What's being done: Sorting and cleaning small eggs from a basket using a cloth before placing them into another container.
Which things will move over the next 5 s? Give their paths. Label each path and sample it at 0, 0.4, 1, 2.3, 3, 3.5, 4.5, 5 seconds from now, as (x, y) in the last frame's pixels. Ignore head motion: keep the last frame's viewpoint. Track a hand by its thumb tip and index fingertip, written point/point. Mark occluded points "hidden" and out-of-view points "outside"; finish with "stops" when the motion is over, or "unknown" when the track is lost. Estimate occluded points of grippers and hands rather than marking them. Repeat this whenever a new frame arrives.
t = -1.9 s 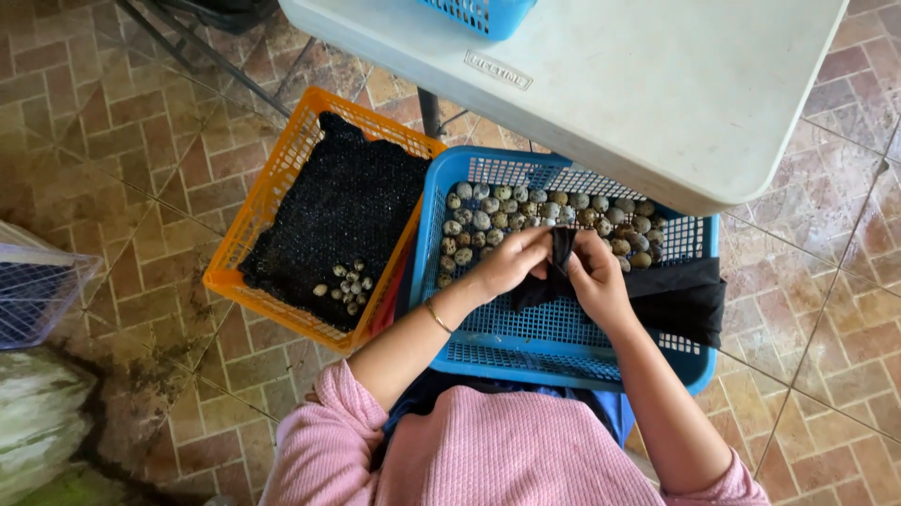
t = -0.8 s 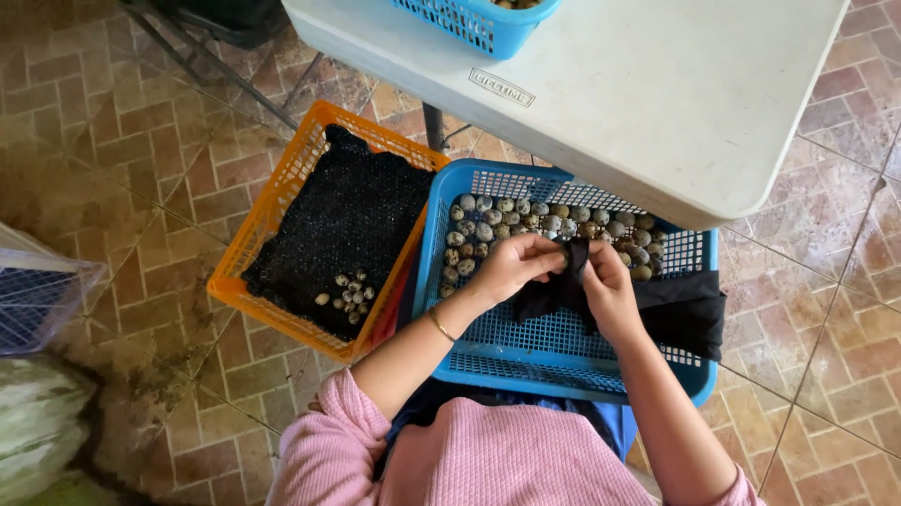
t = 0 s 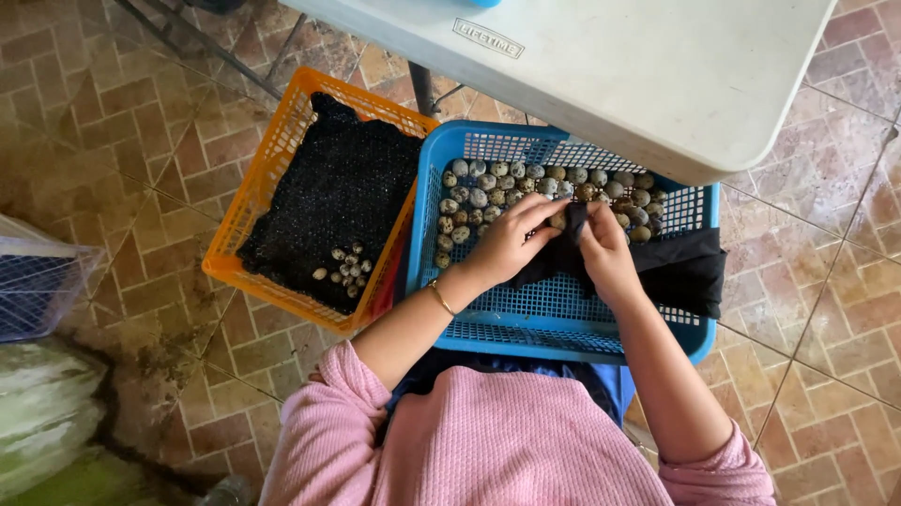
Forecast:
black cloth: (653, 263) (653, 262) (654, 264) (628, 270) (643, 264) (660, 264) (643, 260) (643, 258)
speckled quail egg: (559, 221) (563, 221) (558, 214) (319, 245) (326, 251) (332, 257) stops
speckled quail egg: hidden hidden hidden (488, 232) (488, 232) (506, 228) (552, 219) (559, 213)
left hand: (562, 230)/(572, 198) (564, 230)/(577, 200) (563, 228)/(569, 193) (324, 243)/(316, 239) (363, 182)/(365, 168) (502, 223)/(503, 225) (560, 212)/(562, 211) (560, 204)/(562, 209)
right hand: (582, 215)/(574, 222) (580, 212)/(570, 217) (574, 216)/(577, 206) (531, 261)/(533, 263) (567, 225)/(566, 226) (587, 209)/(586, 216) (558, 220)/(561, 213) (568, 212)/(573, 222)

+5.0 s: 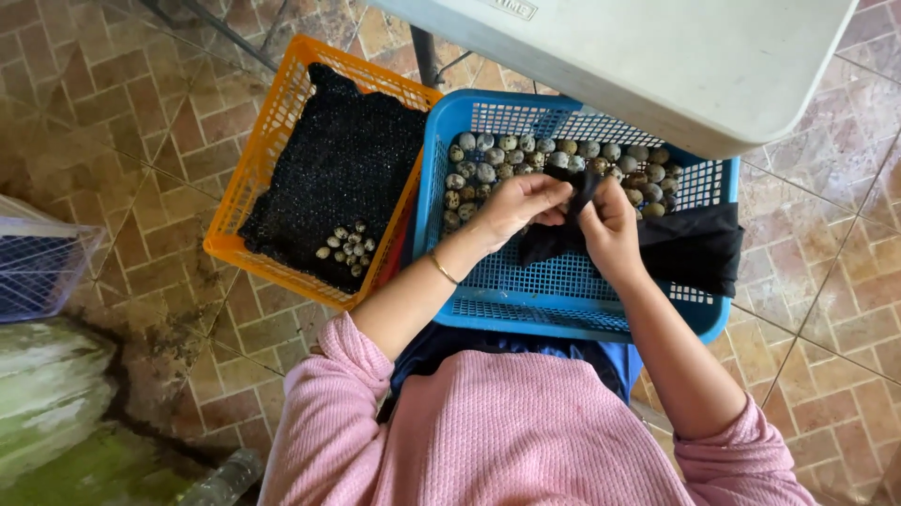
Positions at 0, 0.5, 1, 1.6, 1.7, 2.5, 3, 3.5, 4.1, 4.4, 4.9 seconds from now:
right hand: (578, 194)/(584, 205) (597, 188)/(583, 196) (589, 196)/(586, 196) (592, 191)/(586, 199) (600, 186)/(591, 197) (591, 187)/(584, 196) (576, 192)/(570, 184) (569, 205)/(575, 190) (579, 194)/(579, 194) (571, 206)/(580, 189) (565, 208)/(575, 195)

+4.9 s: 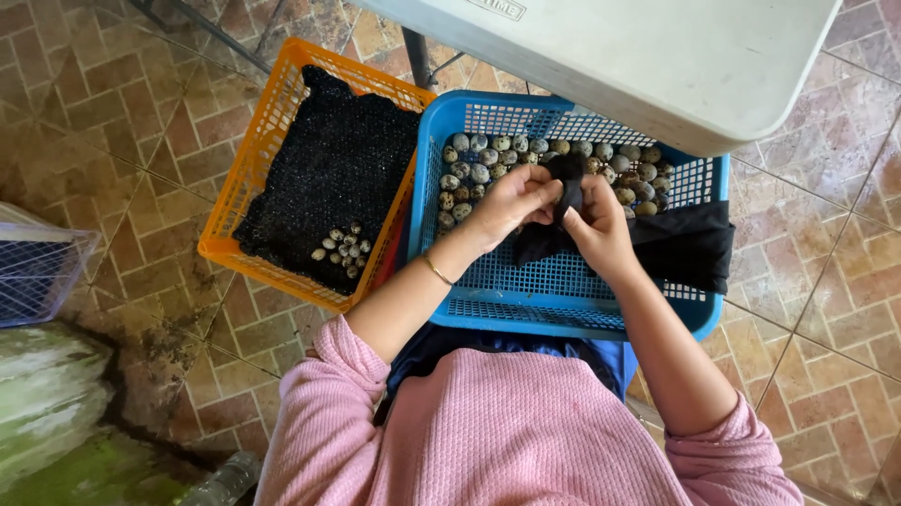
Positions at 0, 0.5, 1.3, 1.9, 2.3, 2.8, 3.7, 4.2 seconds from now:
left hand: (559, 186)/(554, 182) (559, 184)/(554, 184) (556, 183)/(548, 170) (560, 187)/(557, 173) (564, 194)/(560, 179) (571, 202)/(567, 187) (568, 188)/(567, 187) (564, 185)/(565, 186)
right hand: (559, 206)/(569, 193) (576, 190)/(573, 200) (561, 203)/(565, 195) (576, 196)/(579, 188) (578, 190)/(575, 188) (595, 185)/(583, 189) stops

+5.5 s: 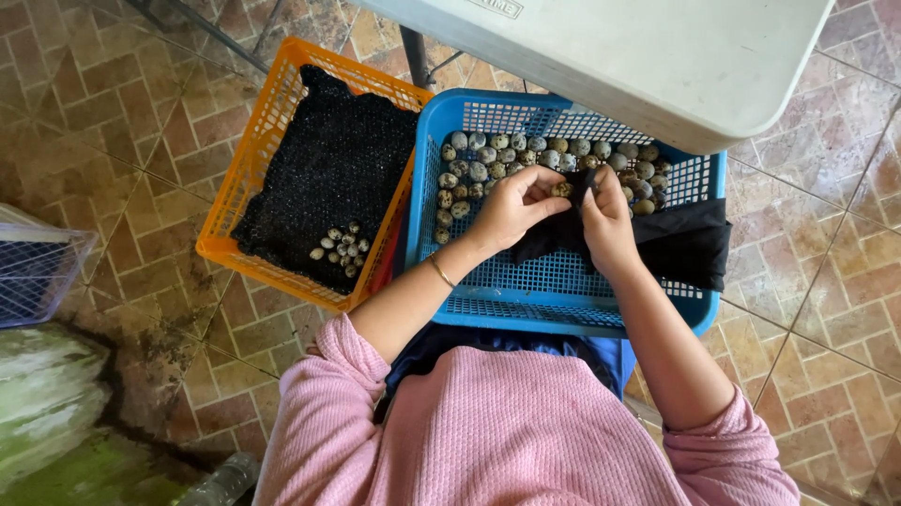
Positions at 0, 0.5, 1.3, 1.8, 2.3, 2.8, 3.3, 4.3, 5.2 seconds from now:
left hand: (573, 204)/(566, 179) (570, 207)/(576, 178) (569, 186)/(569, 170) (568, 191)/(569, 170) (569, 201)/(573, 174) (569, 199)/(576, 174) (570, 198)/(570, 173) (573, 196)/(571, 176) (566, 191)/(572, 161)
right hand: (588, 180)/(587, 196) (586, 177)/(565, 187) (582, 184)/(582, 192) (580, 185)/(582, 193) (593, 178)/(588, 192) (587, 178)/(580, 195) (592, 177)/(584, 193) (585, 181)/(580, 188) (578, 177)/(569, 190)

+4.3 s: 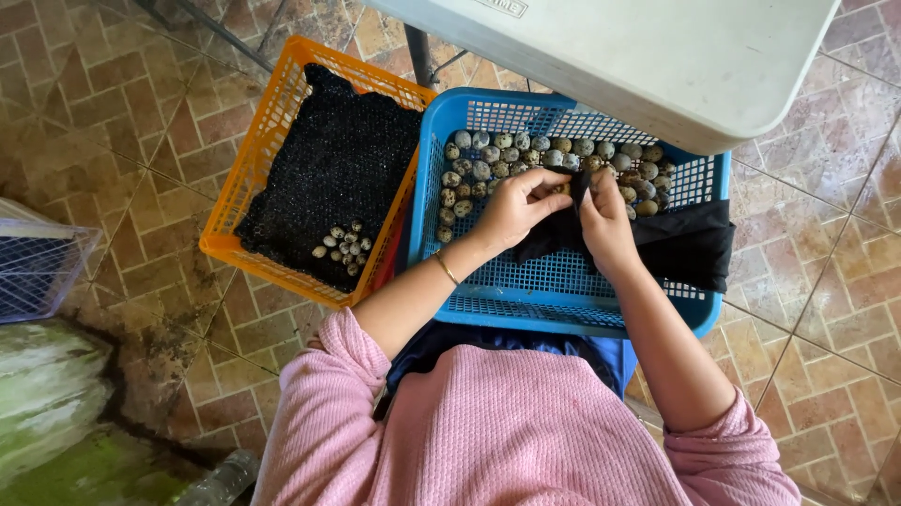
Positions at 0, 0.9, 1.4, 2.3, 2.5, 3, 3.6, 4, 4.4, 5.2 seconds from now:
left hand: (577, 196)/(575, 177) (570, 191)/(576, 161) (570, 197)/(574, 156) (554, 188)/(569, 174) (562, 196)/(575, 170) (560, 189)/(571, 161) (574, 201)/(569, 176) (567, 188)/(580, 164) (571, 205)/(579, 160) (573, 207)/(577, 179)
right hand: (589, 182)/(584, 189) (582, 178)/(573, 190) (590, 177)/(576, 196) (574, 191)/(564, 190) (589, 184)/(578, 195) (594, 186)/(583, 197) (596, 183)/(582, 194) (595, 177)/(574, 191) (597, 183)/(584, 200) (589, 185)/(581, 188)

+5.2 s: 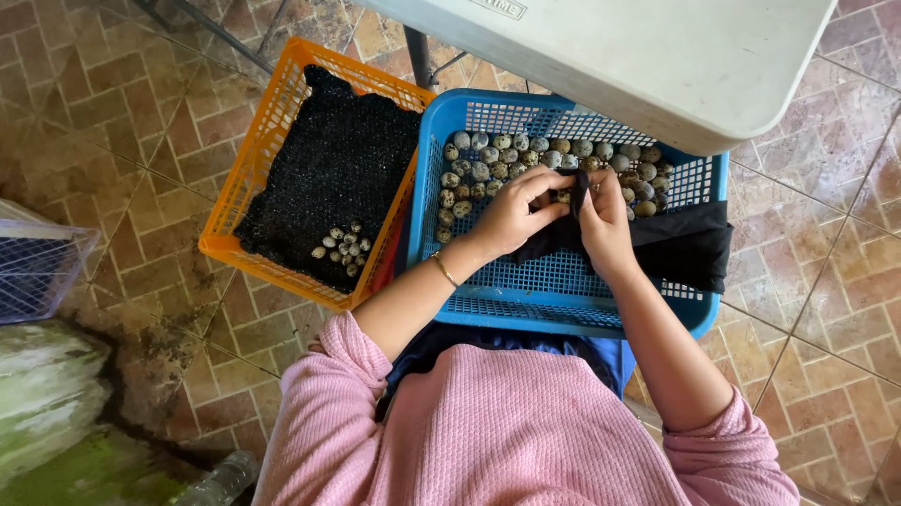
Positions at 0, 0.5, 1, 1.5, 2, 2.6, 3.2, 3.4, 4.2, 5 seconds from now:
left hand: (572, 207)/(576, 179) (568, 194)/(574, 175) (567, 195)/(574, 168) (565, 205)/(568, 175) (566, 205)/(576, 177) (569, 205)/(568, 183) (565, 189)/(572, 163) (566, 187)/(574, 160) (563, 203)/(570, 167) (568, 200)/(574, 172)

